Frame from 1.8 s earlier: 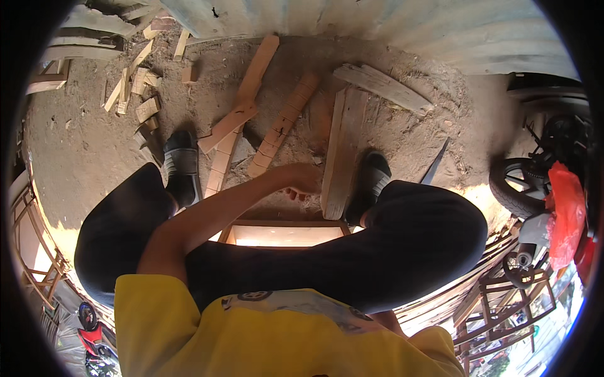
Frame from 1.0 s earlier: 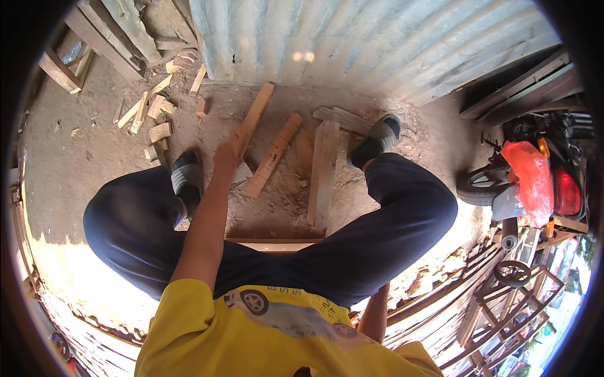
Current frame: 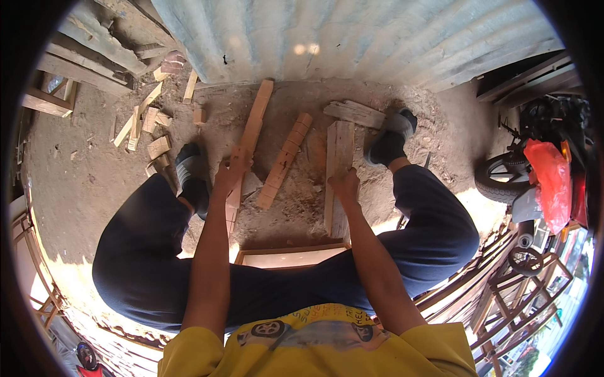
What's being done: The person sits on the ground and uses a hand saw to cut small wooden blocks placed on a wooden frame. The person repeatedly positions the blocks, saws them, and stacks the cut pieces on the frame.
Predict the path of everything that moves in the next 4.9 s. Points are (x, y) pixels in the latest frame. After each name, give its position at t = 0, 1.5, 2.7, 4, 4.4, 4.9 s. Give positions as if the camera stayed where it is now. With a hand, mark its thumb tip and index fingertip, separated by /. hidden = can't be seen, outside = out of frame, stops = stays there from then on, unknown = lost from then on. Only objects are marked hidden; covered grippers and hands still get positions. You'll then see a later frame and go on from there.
short reddish wooden plank: (237, 170) (233, 181) (239, 183) (234, 174) (232, 176) (227, 171)
long reddish marked plank: (246, 146) (246, 146) (246, 146) (246, 146) (246, 146) (237, 153)
thick gray wooden beam: (339, 177) (337, 180) (336, 118) (341, 123) stops
flat gray stone slab: (249, 183) (249, 183) (249, 183) (252, 168) (255, 162) (249, 157)
left hand: (248, 171)/(226, 159) (244, 190)/(226, 184) (247, 190)/(231, 187) (205, 158)/(230, 169) (202, 158)/(227, 164) (209, 144)/(233, 150)
right hand: (329, 175)/(350, 168) (364, 131)/(380, 129) (313, 125)/(327, 118) (256, 162)/(253, 176) (259, 155)/(258, 168) (257, 150)/(255, 157)

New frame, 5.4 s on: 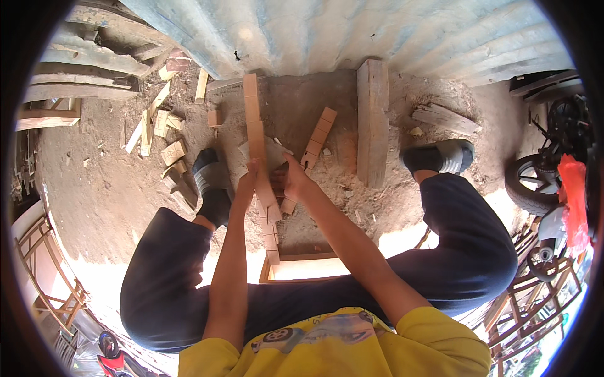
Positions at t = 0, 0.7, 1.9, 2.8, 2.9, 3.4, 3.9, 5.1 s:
short reddish wooden plank: (265, 192) (251, 193) (262, 189) (264, 187) (264, 180) (267, 182) (268, 141) (253, 139)
long reddish marked plank: (258, 157) (240, 153) (260, 151) (256, 153) (261, 151) (265, 184) stops
flat gray stone slab: (270, 153) (261, 110) (277, 101) stops
left hand: (252, 160)/(259, 169) (229, 166)/(241, 162) (250, 159)/(250, 170) (258, 186)/(240, 173) (276, 191)/(247, 174) (242, 183)/(243, 177) (264, 184)/(259, 178) (266, 160)/(250, 148)
right hand: (284, 149)/(273, 167) (269, 117)/(271, 120) (281, 124)/(288, 108) (246, 146)/(261, 138) (251, 145)/(264, 137) (270, 201)/(275, 183) (267, 154)/(270, 149) (297, 165)/(322, 149)

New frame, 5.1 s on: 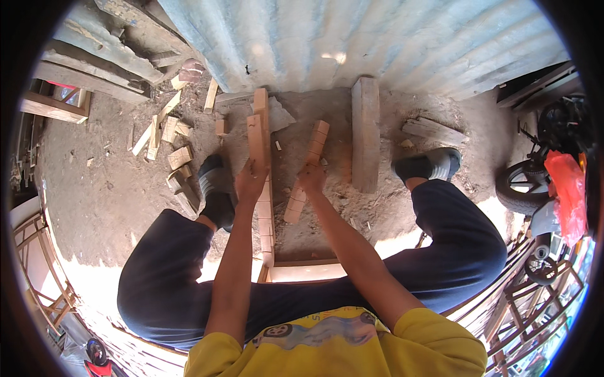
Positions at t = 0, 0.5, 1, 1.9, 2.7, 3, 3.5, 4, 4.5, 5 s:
short reddish wooden plank: (256, 148) (259, 149) (263, 154) (262, 147) (263, 154) (263, 154) (284, 150) stops
marked reddish plank with a dark knot: (308, 171) (300, 143) (302, 148) (334, 157) (321, 152) (327, 153) (411, 182) (411, 182) (411, 182) (309, 135)
left hand: (267, 167)/(252, 156) (271, 164)/(255, 153) (272, 164)/(261, 157) (269, 167)/(246, 157) (276, 174)/(250, 156) (276, 180)/(250, 157) (266, 192)/(253, 173) (376, 210)/(401, 171) (381, 114)/(379, 122) (322, 145)/(322, 118)
right hand: (295, 174)/(318, 160) (318, 153)/(312, 120) (317, 144)/(303, 126) (304, 142)/(301, 117) (301, 127)/(306, 135) (295, 133)/(306, 145) (336, 163)/(340, 167) (379, 187)/(423, 159) (446, 146)/(440, 133) (342, 163)/(376, 151)

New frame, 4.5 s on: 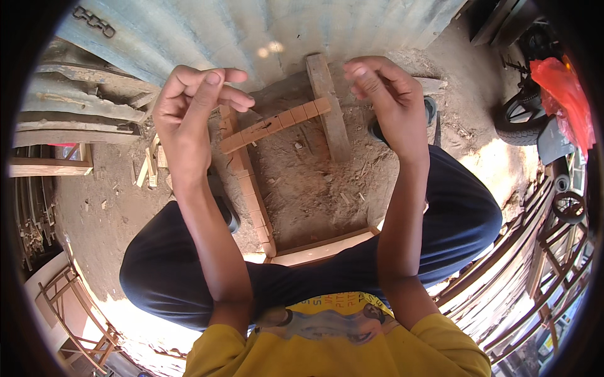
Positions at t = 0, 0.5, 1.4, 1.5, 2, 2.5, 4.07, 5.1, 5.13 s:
hand saw: hidden (438, 133) (438, 133) (438, 133) (438, 133) (438, 133) (456, 179) (441, 126) (440, 125)
left hand: (237, 77)/(247, 84) (290, 131)/(283, 107) (284, 130)/(285, 113) (284, 130)/(285, 114) (283, 133)/(282, 115) (281, 133)/(279, 113) (254, 102)/(249, 74) (257, 154)/(250, 128) (258, 154)/(251, 128)
right hand: (353, 77)/(349, 69) (315, 143)/(347, 122) (324, 146)/(342, 130) (323, 146)/(342, 130) (352, 126)/(366, 114) (496, 184)/(495, 175) (457, 200)/(451, 202) (459, 166)/(450, 168) (460, 166)/(451, 167)

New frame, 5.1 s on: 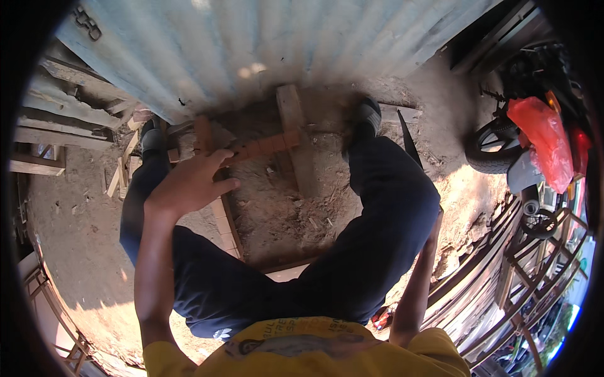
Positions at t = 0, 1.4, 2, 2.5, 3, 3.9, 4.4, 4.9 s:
hand saw: (412, 154) (312, 146) (312, 141) (321, 136) (321, 139) (317, 151) (318, 152) (343, 148)
left hand: (234, 183)/(228, 154) (328, 346)/(353, 283) (332, 325)/(359, 296) (344, 309)/(364, 301) (333, 310)/(356, 305) (343, 311)/(370, 288) (341, 321)/(346, 300) (323, 301)/(311, 295)
right hand: (429, 194)/(420, 195) (326, 330)/(350, 188) (308, 318)/(347, 187) (328, 276)/(359, 183) (325, 286)/(355, 187) (320, 328)/(349, 195) (320, 329)/(348, 198) (371, 225)/(387, 175)

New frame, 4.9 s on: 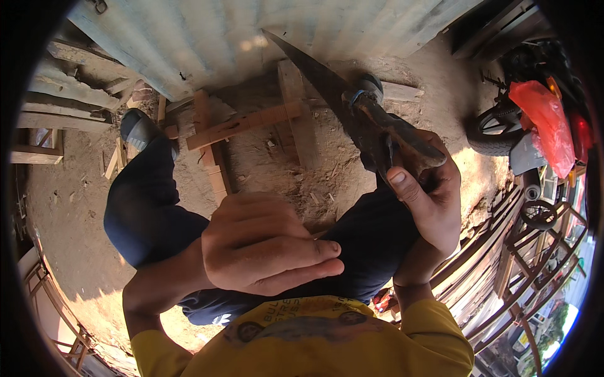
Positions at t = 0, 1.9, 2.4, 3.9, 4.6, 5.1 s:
marked reddish plank with a dark knot: (243, 123) (243, 123) (243, 123) (253, 124) stops
hand saw: (351, 106) (332, 130) (340, 140) (328, 190) (324, 202) (325, 201)
right hand: (383, 181)/(395, 134) (366, 147)/(379, 157) (379, 157)/(384, 167) (342, 250)/(346, 249) (337, 259)/(339, 264) (335, 250)/(335, 252)

